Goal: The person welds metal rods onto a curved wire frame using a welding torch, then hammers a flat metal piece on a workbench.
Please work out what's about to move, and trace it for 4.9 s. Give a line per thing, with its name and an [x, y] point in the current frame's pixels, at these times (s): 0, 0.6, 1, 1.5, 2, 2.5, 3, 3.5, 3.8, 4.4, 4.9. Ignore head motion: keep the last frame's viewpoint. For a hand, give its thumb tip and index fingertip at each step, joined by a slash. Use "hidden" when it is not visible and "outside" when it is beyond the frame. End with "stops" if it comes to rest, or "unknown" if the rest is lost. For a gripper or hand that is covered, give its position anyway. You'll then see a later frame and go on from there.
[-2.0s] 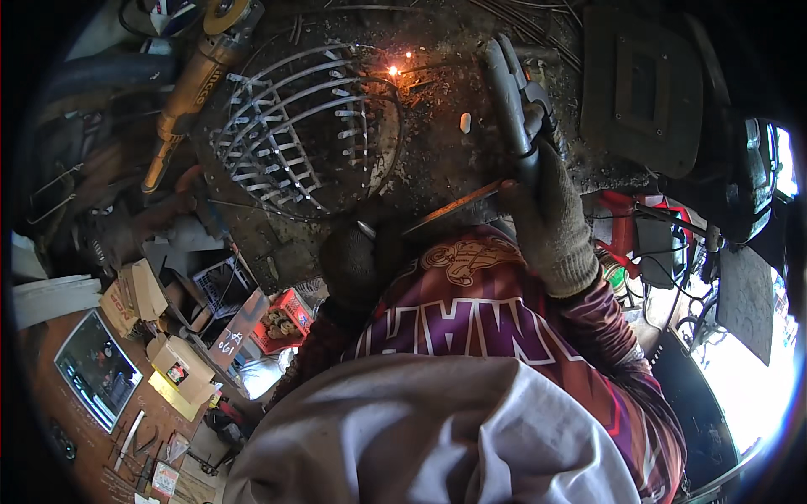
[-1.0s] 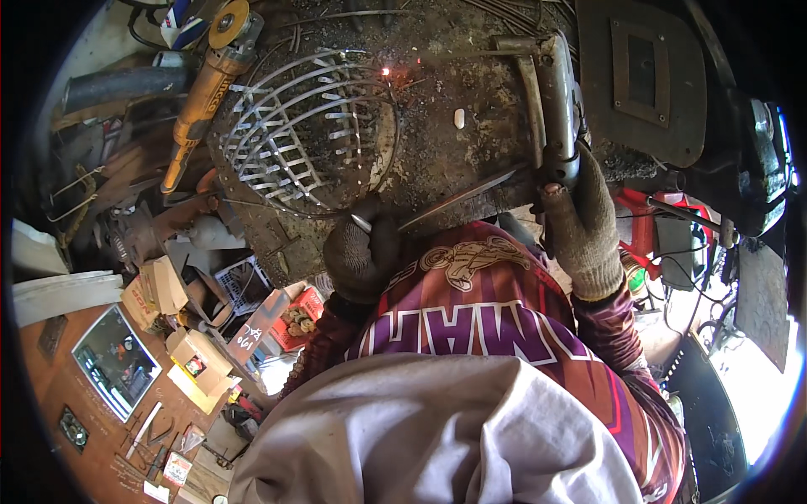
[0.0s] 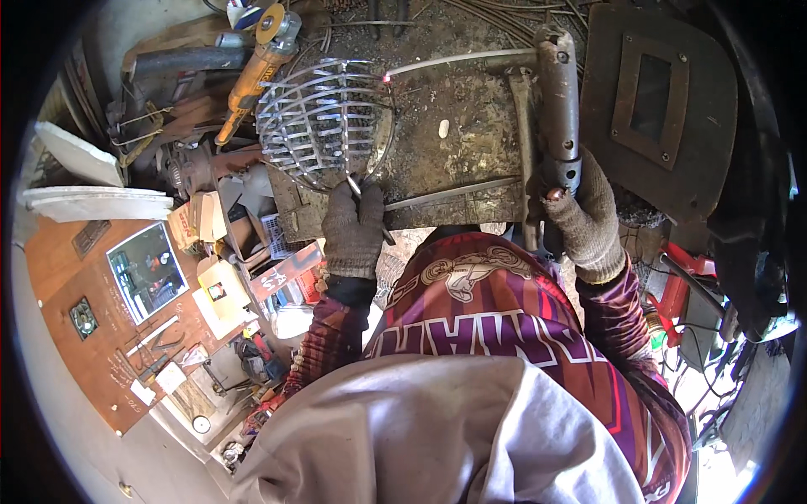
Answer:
welding electrode holder: [560, 111] [565, 109] [568, 115] [573, 115] [574, 116] [556, 113] outside hidden hidden [744, 353] [744, 353]
left hand: [374, 190]/[361, 179] [401, 208]/[378, 186] [401, 207]/[392, 195] [401, 211]/[391, 195] [400, 210]/[392, 196] [401, 198]/[391, 194] [409, 186]/[394, 183] [403, 186]/[392, 182] [401, 191]/[391, 183] [409, 198]/[396, 186] [410, 197]/[400, 171]
right hand: [546, 190]/[542, 144] [556, 191]/[546, 145] [557, 196]/[546, 146] [559, 201]/[550, 154] [558, 198]/[550, 150] [529, 203]/[542, 145] [690, 421]/[725, 374] [754, 402]/[771, 344] [768, 356]/[775, 292] [754, 275]/[763, 267] [722, 312]/[726, 297]

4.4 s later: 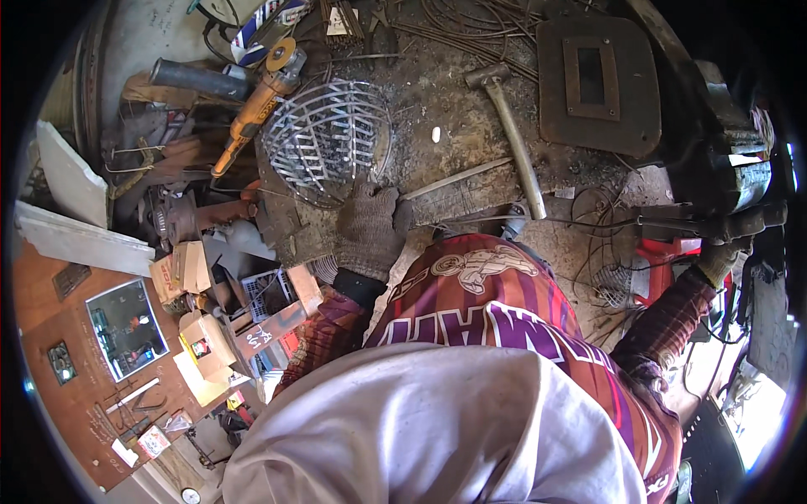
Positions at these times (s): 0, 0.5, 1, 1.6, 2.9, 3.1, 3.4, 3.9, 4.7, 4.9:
T-shaped metal chipping tool: [459, 176] [459, 176] [451, 192] [443, 125] [460, 101] [454, 90] [451, 78] [449, 76] [430, 73] [450, 73]
left hand: [408, 205]/[396, 197] [408, 207]/[396, 186] [397, 220]/[395, 209] [459, 201]/[471, 198] [410, 214]/[407, 196] [409, 214]/[406, 197] [409, 215]/[406, 195] [410, 213]/[405, 194] stops
right hand: [724, 205]/[731, 198] [708, 250]/[708, 240] [519, 241]/[526, 208] [431, 279]/[452, 126] [487, 95]/[472, 93] [471, 81]/[462, 81] [456, 58]/[450, 55] [454, 37]/[455, 33] [419, 36]/[429, 31] [447, 36]/[451, 31]

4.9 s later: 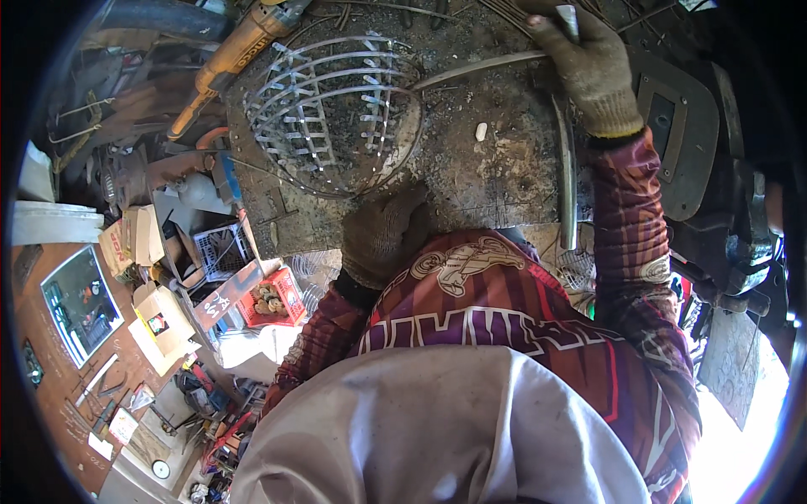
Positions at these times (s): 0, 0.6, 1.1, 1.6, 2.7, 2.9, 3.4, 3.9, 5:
T-shaped metal chipping tool: [504, 59] [516, 94] [513, 83] [511, 76] [519, 183] [503, 180] [489, 167] [479, 204] [432, 214]
left hand: [421, 210]/[420, 189] [425, 212]/[422, 188] [422, 211]/[421, 187] [422, 210]/[421, 189] [414, 221]/[414, 195] [420, 231]/[408, 196] [418, 229]/[411, 205] [424, 230]/[421, 198] [438, 211]/[437, 186]
right hand: [531, 24]/[529, 16] [539, 68]/[538, 47] [532, 56]/[524, 39] [532, 53]/[524, 37] [566, 218]/[561, 202] [540, 230]/[544, 200] [527, 221]/[515, 190] [497, 241]/[486, 196] [464, 160]/[480, 101]

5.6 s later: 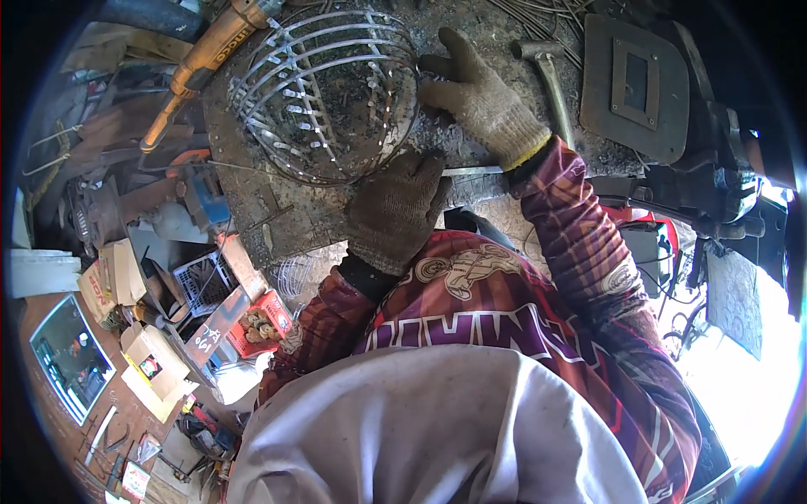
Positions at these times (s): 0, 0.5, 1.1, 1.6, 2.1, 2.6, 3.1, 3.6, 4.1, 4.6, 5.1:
T-shaped metal chipping tool: [469, 171] [469, 171] [469, 171] [469, 171] [465, 176] outside outside outside outside stops
metal-handled hammer: [554, 93] [558, 103] [509, 125] [505, 132] [595, 158] [609, 187] [554, 166] [503, 130] [464, 128] [487, 120] [474, 123]
left hand: [447, 183]/[440, 163] [437, 188]/[429, 163] [314, 166]/[228, 143] [436, 199]/[452, 177] [479, 166]/[477, 142] outside outside outside outside outside outside
right hand: [425, 93]/[448, 36] [542, 97]/[570, 62] [498, 107]/[492, 100] [499, 111]/[495, 94] [596, 162]/[593, 122] [609, 191]/[616, 154] [551, 174]/[558, 138] [500, 130]/[497, 101] [462, 116]/[461, 101] [484, 106]/[494, 86] [468, 112]/[469, 94]

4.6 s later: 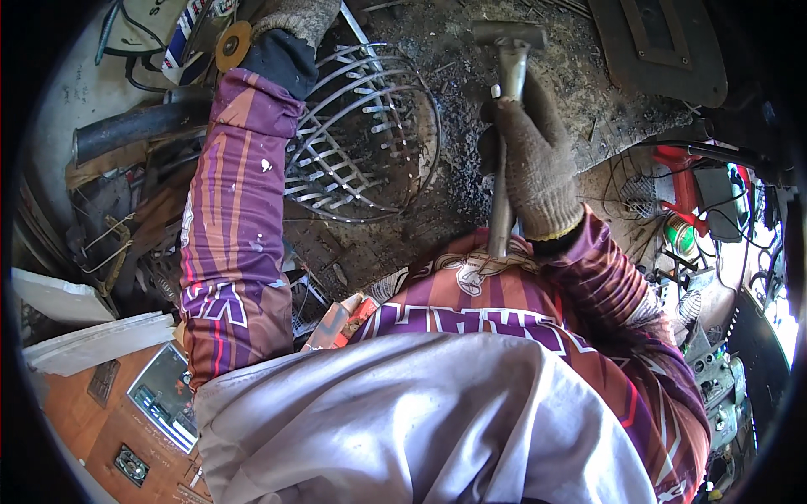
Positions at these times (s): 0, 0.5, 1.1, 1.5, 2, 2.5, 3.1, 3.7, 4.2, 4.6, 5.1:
T-shaped metal chipping tool: [349, 18] [347, 19] [351, 16] [347, 17] [347, 16] [300, 7] [435, 14] [595, 99] [598, 66] [595, 52] [546, 29]
metal-handled hammer: [508, 113] [496, 120] [498, 124] [453, 137] [463, 133] [549, 87] [551, 72] stops
curved wire cage frame: [357, 132] [357, 132] [357, 132] [357, 132] [357, 132] [357, 132] [357, 132] [357, 132] [338, 120] [344, 135] [344, 135]
left hand: outside outside outside outside outside outside [420, 146]/[426, 109] [395, 88]/[386, 37] [386, 60]/[394, 22] [372, 12]/outside [450, 222]/[448, 201]
right hand: [497, 103]/[504, 71] [483, 114]/[483, 87] [493, 112]/[487, 84] [445, 130]/[453, 100] [454, 124]/[451, 107] [543, 107]/[553, 49] [617, 95]/[624, 23] [649, 153]/[615, 151] [647, 140]/[614, 131] [636, 136]/[612, 120] [579, 148]/[554, 119]

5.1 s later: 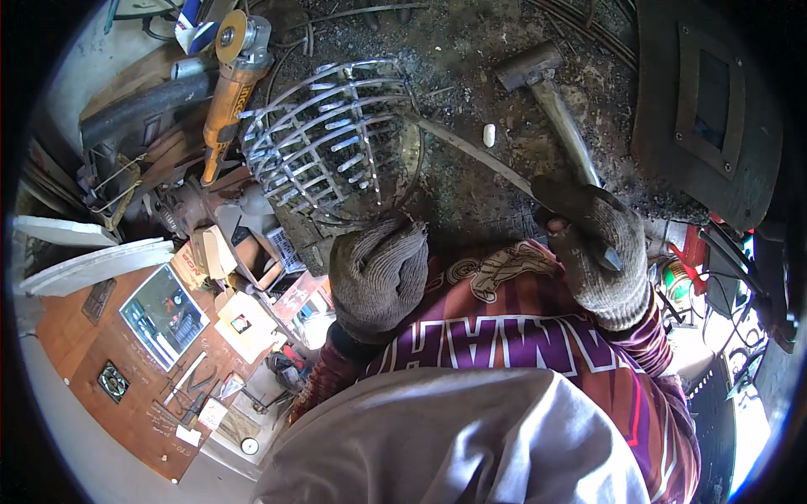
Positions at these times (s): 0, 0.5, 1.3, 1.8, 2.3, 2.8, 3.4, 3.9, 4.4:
T-shaped metal chipping tool: [498, 166] [475, 186] [462, 195] [464, 192] [542, 186] [559, 190] [613, 125] [600, 100] [601, 96]
left hand: [414, 248]/[413, 234] [457, 233]/[451, 217] [451, 233]/[453, 215] [457, 233]/[457, 210] [462, 227]/[455, 208] [452, 223]/[453, 204] [454, 220]/[455, 203] [459, 228]/[452, 205] [459, 231]/[451, 204]
right hand: [557, 224]/[540, 187] [504, 278]/[487, 232] [499, 303]/[465, 267] [496, 305]/[463, 270] [557, 313]/[553, 284] [550, 301]/[553, 271] [606, 196]/[595, 161] [595, 172]/[580, 136] [597, 177]/[586, 141]

